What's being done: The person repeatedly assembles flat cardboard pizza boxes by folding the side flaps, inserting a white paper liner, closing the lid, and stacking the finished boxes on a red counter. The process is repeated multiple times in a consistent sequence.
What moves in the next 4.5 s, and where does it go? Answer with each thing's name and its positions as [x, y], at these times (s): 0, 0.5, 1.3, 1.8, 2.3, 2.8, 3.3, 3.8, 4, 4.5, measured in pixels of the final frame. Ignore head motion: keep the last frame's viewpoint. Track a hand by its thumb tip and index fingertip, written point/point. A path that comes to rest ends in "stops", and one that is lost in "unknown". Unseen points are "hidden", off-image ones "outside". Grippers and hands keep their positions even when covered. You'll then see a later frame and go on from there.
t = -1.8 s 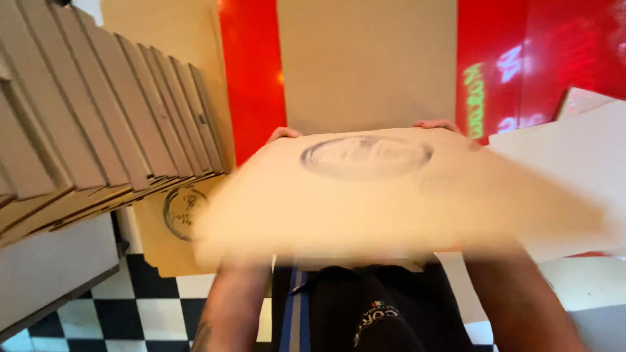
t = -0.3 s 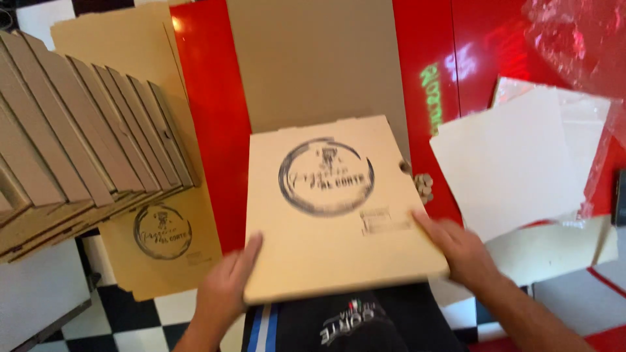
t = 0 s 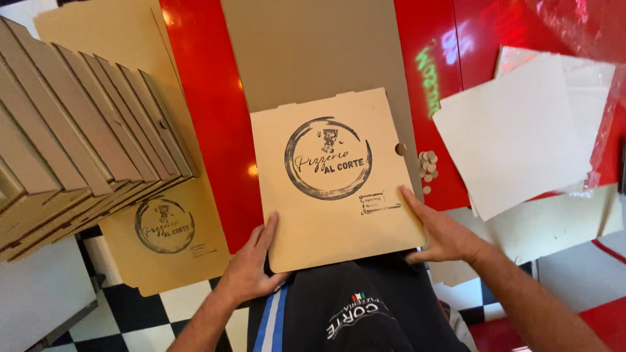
brown cardboard pizza box: [335, 181] [335, 181] [329, 166] outside outside outside hidden hidden hidden hidden
brown cardboard pizza box: [313, 54] [313, 54] [313, 54] [313, 54] [313, 54] [313, 54] [320, 92] [325, 93] [326, 93] [320, 93]
left hand: [290, 275]/[274, 209] [299, 263]/[283, 213] [272, 216]/[265, 203] outside outside [122, 301]/[114, 286] [281, 177]/[261, 168] [261, 175]/[253, 167] [263, 176]/[252, 168] [278, 181]/[264, 147]
right hand: [406, 259]/[406, 184] [397, 258]/[400, 199] [386, 196]/[388, 193] [198, 242]/[191, 202] outside [307, 160]/[306, 143] [400, 162]/[424, 141] [404, 157]/[416, 143] [410, 155]/[422, 143] [392, 165]/[396, 135]

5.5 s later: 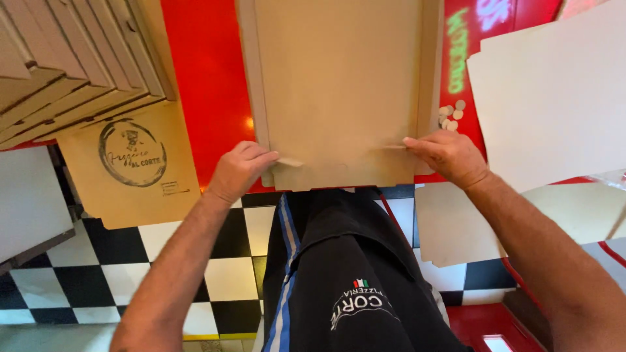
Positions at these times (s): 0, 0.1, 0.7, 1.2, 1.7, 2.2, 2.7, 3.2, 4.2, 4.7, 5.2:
brown cardboard pizza box: [337, 59] [334, 59] [334, 58] [333, 55] [334, 47] [337, 45] [332, 40] [327, 26] outside stops
white paper liner sheet: [558, 103] [558, 103] [558, 103] [558, 103] [558, 103] [558, 103] [558, 103] [558, 103] [558, 103] [535, 91] [524, 97]
small round cardboard cutout: hidden hidden hidden hidden hidden hidden [344, 158] [456, 121] hidden hidden hidden
left hand: [263, 163]/[274, 153] [271, 164]/[279, 154] [291, 199]/[285, 155] [274, 171]/[287, 152] [303, 166]/[302, 146] [296, 163]/[300, 156] [286, 167]/[296, 158] [278, 165]/[293, 151] [448, 183]/[452, 170] [490, 176]/[482, 161] [487, 176]/[476, 163]
right hand: [420, 152]/[407, 141] [421, 153]/[403, 141] [405, 179]/[395, 146] [413, 167]/[397, 141] [400, 142]/[405, 131] [381, 156]/[381, 148] [345, 168]/[349, 150] [463, 120]/[464, 123] [494, 170]/[497, 176] [481, 173]/[469, 171] [476, 172]/[467, 174]

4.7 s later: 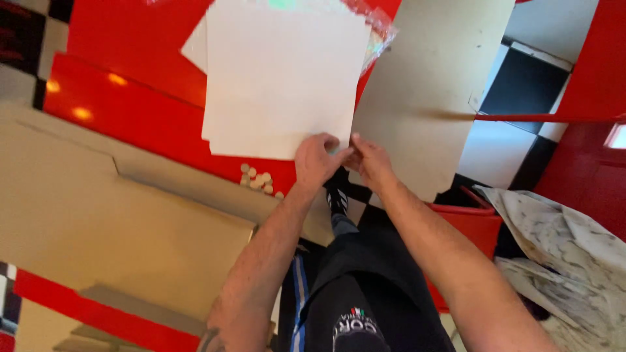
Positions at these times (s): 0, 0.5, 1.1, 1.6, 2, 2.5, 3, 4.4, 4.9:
brown cardboard pizza box: [112, 225] [112, 225] [112, 225] [112, 225] [112, 225] [112, 225] [112, 225] [114, 217] [141, 210]
white paper liner sheet: [284, 78] [288, 85] [290, 90] [283, 91] [260, 86] [17, 310] [139, 290] [95, 301] [95, 301]
left hand: [349, 152]/[335, 144] [349, 152]/[334, 147] [342, 151]/[337, 150] [337, 156]/[328, 150] [229, 144]/[231, 142] outside [200, 311]/[206, 308] [96, 256]/[120, 262] [86, 239]/[76, 245]
right hand: [357, 136]/[350, 142] [351, 142]/[347, 149] [351, 145]/[342, 150] [346, 145]/[338, 148] [347, 138]/[350, 146] [181, 228]/[185, 213] [210, 221]/[218, 205] [114, 193]/[122, 183] [83, 137]/[83, 109]

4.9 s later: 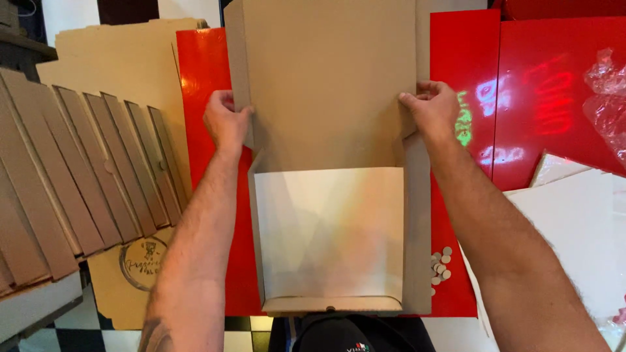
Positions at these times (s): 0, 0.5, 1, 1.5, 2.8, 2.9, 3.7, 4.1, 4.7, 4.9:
brown cardboard pizza box: [329, 161] [326, 170] [340, 191] [338, 210] [327, 290] [338, 308] [326, 301] [334, 298] [320, 267] [326, 248]
white paper liner sheet: [331, 233] [331, 233] [340, 271] [339, 290] [325, 314] [325, 314] hidden hidden hidden hidden
left hand: [252, 111]/[233, 99] [260, 123]/[245, 90] [253, 154]/[253, 150] [267, 209]/[255, 182] [205, 262]/[208, 248] [226, 297]/[221, 278] outside/[246, 312] outside/[279, 309] [278, 321]/[268, 312] [266, 289]/[257, 276]
right hand: [402, 98]/[423, 86] [387, 104]/[395, 81] [436, 148]/[407, 145] [411, 194]/[417, 181] [445, 227]/[437, 215] [432, 278]/[432, 252] outside/[410, 313] outside/[400, 307] [378, 335]/[380, 323] [384, 301]/[398, 285]

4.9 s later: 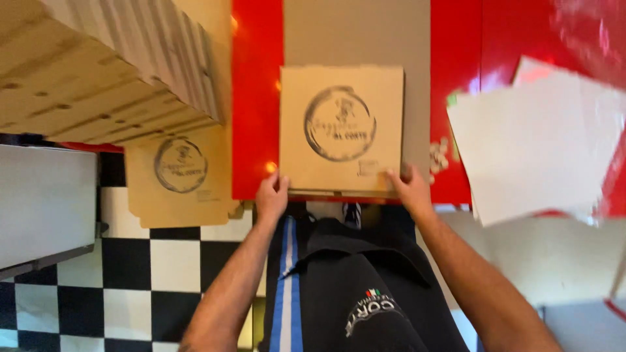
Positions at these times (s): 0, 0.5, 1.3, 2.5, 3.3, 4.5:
brown cardboard pizza box: [340, 129] [281, 28] outside hidden hidden hidden
brown cardboard pizza box: [357, 39] [357, 39] [357, 39] [344, 81] [338, 97] [342, 109]
left hand: [285, 176]/[275, 169] [156, 195]/[137, 161] outside [280, 140]/[271, 134] [273, 166]/[281, 142] [291, 192]/[299, 173]
right hand: [392, 171]/[402, 166] [385, 148]/[385, 126] outside [412, 142]/[424, 133] [413, 169]/[408, 138] [404, 185]/[388, 174]

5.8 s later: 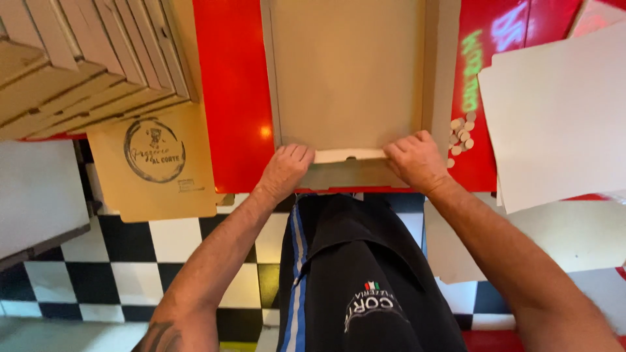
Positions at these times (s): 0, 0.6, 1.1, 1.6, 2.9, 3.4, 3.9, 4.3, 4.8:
brown cardboard pizza box: [350, 54] [352, 48] [350, 36] outside stops
white paper liner sheet: [562, 119] [562, 119] [562, 119] [562, 119] outside [359, 55] [375, 9] [349, 125] [349, 114]
small round cardboard cutout: hidden [351, 162] [462, 141] hidden hidden hidden hidden hidden hidden
left hand: [303, 164]/[308, 154] [306, 163]/[308, 160] [301, 164]/[311, 158] [483, 191]/[488, 178] [533, 66]/[519, 64] [261, 108]/[259, 104] [227, 77]/[222, 72] [237, 86]/[249, 89] [273, 73]/[261, 73]
right hand: [387, 160]/[390, 150] [350, 166]/[351, 161] [462, 145]/[468, 153] [518, 187]/[508, 186] [538, 150]/[527, 140] [425, 98]/[424, 97] [477, 77]/[481, 90] [439, 107]/[428, 113] [417, 105]/[432, 113]

